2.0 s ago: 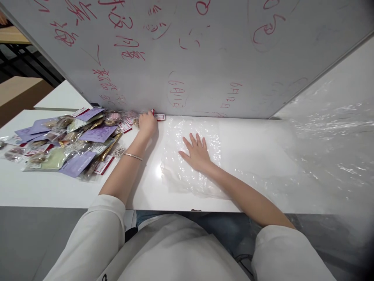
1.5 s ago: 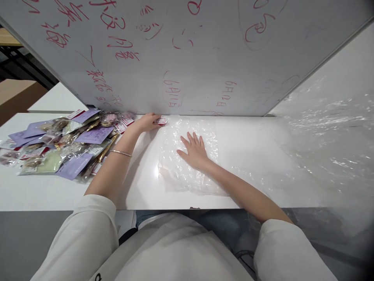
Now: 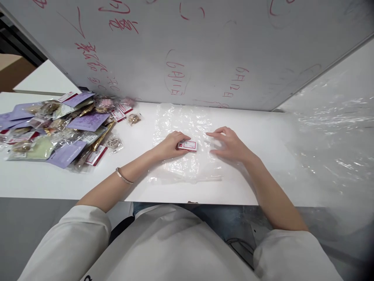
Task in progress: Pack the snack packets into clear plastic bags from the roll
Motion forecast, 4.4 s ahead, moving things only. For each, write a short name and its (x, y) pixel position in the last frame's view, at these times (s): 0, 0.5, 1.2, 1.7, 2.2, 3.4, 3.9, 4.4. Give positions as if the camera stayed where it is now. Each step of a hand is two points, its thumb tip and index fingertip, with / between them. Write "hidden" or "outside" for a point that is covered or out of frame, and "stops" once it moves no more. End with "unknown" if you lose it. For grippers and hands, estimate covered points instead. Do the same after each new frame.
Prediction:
small snack packet with red and white label: (187, 146) (186, 146) (186, 146) (187, 146) (187, 143) (186, 143) (187, 136) (184, 135)
small clear plastic bag: (186, 148) (183, 144) (181, 133) (183, 132) (187, 137) (186, 140) (189, 137) (183, 134)
left hand: (188, 151)/(191, 141) (187, 153)/(190, 143) (188, 160)/(196, 150) (179, 150)/(188, 145) (175, 139)/(173, 140) (171, 147)/(180, 138) (174, 138)/(181, 131) (169, 136)/(173, 126)
right hand: (212, 151)/(206, 136) (207, 157)/(206, 158) (205, 135)/(210, 139) (199, 148)/(190, 144) (203, 139)/(204, 145) (200, 151)/(197, 140) (204, 138)/(208, 139) (198, 141)/(196, 130)

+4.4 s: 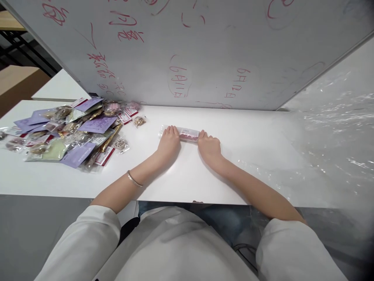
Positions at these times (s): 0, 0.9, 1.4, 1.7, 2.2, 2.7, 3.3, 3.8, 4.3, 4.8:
small snack packet with red and white label: (188, 136) (191, 132) (307, 93) (299, 99) (289, 105) stops
small clear plastic bag: (187, 134) (191, 132) (307, 93) (299, 98) (289, 104) stops
large clear plastic bag: hidden hidden hidden (300, 177) (300, 177) (259, 168) (211, 172) (192, 165) (198, 163) (194, 155)
left hand: (173, 137)/(177, 127) (191, 133)/(190, 131) (183, 130)/(188, 130) (185, 129)/(188, 130) (188, 132)/(191, 133) (199, 148)/(200, 143) (180, 123)/(177, 129) (138, 105)/(139, 107) (157, 115)/(151, 115) (156, 115)/(146, 94)
right hand: (202, 141)/(200, 130) (191, 136)/(196, 123) (300, 86)/(284, 86) unknown

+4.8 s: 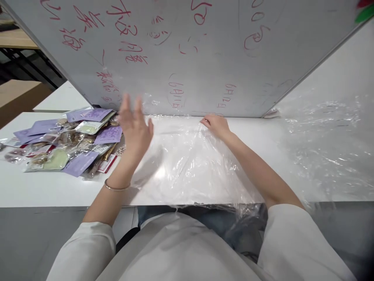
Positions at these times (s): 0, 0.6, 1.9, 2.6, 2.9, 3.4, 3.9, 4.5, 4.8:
large clear plastic bag: (193, 160) (201, 162) (186, 162) (186, 162) (186, 162) (186, 162) (186, 162) (186, 162) (195, 156)
purple snack packet: (108, 135) (108, 135) (116, 132) (195, 160) (194, 160) (194, 160) (194, 160) (197, 164) (194, 162)
green snack packet with white label: (90, 126) (90, 126) (90, 126) (90, 126) (90, 126) (102, 121) (131, 130) (194, 151) (194, 151)
left hand: (159, 123)/(151, 106) (185, 173)/(188, 155) (125, 136)/(113, 128) (193, 170)/(201, 159) (137, 125)/(128, 112) (113, 123)/(97, 118) unknown
right hand: (201, 122)/(201, 124) (239, 163)/(243, 151) (203, 143)/(202, 133) (207, 140)/(203, 133) (206, 140)/(202, 133) (205, 141)/(203, 133) (206, 140)/(203, 132) (214, 180)/(213, 179) (211, 168)/(206, 154)

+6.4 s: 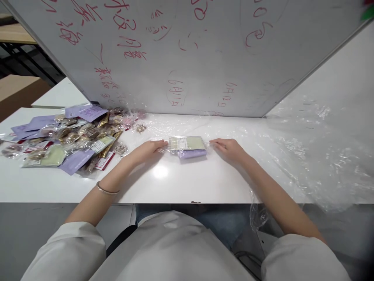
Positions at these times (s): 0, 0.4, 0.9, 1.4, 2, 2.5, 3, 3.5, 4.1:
large clear plastic bag: (188, 144) (189, 144) (191, 148) (191, 149) (186, 149) (183, 147) (194, 145) (198, 148) (193, 147)
purple snack packet: (192, 154) (192, 139) (191, 142) hidden hidden hidden hidden hidden hidden
green snack packet with white label: (187, 144) (184, 146) (188, 149) (192, 145) (187, 144) (186, 143) (194, 137) (199, 144) (195, 142)
left hand: (161, 148)/(169, 144) (160, 141)/(154, 147) (165, 160)/(172, 147) (153, 142)/(155, 147) (152, 142)/(135, 142) (150, 143)/(145, 142) (185, 150)/(189, 141) (189, 156)/(196, 149) (191, 158)/(197, 155)
right hand: (216, 144)/(210, 144) (218, 138)/(220, 143) (212, 159)/(205, 140) (221, 145)/(216, 149) (192, 163)/(187, 146) (188, 159)/(182, 150) (191, 155)/(185, 154) (217, 149)/(224, 144) (205, 145)/(197, 142)

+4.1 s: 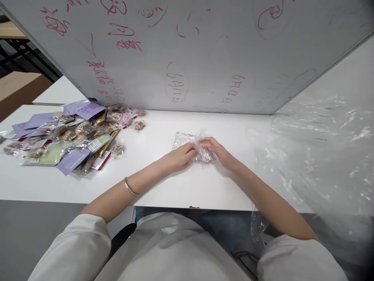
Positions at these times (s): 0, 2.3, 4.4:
large clear plastic bag: (193, 147) (316, 96) hidden
large clear plastic bag: (292, 160) (281, 154) (230, 129)
left hand: (190, 159)/(198, 156) (193, 146)/(197, 147) (169, 124)/(173, 139)
right hand: (205, 146)/(197, 143) (310, 109)/(315, 112) unknown

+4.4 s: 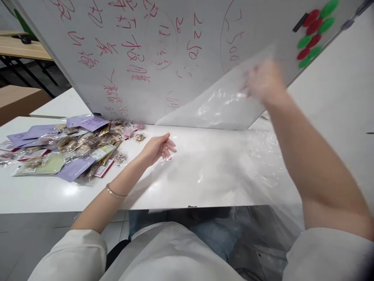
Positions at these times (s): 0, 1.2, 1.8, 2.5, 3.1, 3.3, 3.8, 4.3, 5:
large clear plastic bag: (216, 137) (187, 168) (187, 168) (187, 168) (187, 168) (187, 168) (189, 168) (190, 166) (188, 155)
small clear packet of brown snacks: (120, 158) hidden hidden (182, 164) stops
small clear packet of pink snacks: (127, 132) hidden (143, 127) (184, 154) (189, 157) stops
left hand: (172, 134)/(174, 146) (131, 158)/(130, 154) (136, 155)/(138, 148) (180, 172)/(180, 164) (139, 174)/(150, 168) (137, 169)/(152, 168) (153, 179)/(160, 169) (160, 164)/(163, 170) (161, 151)/(156, 156)

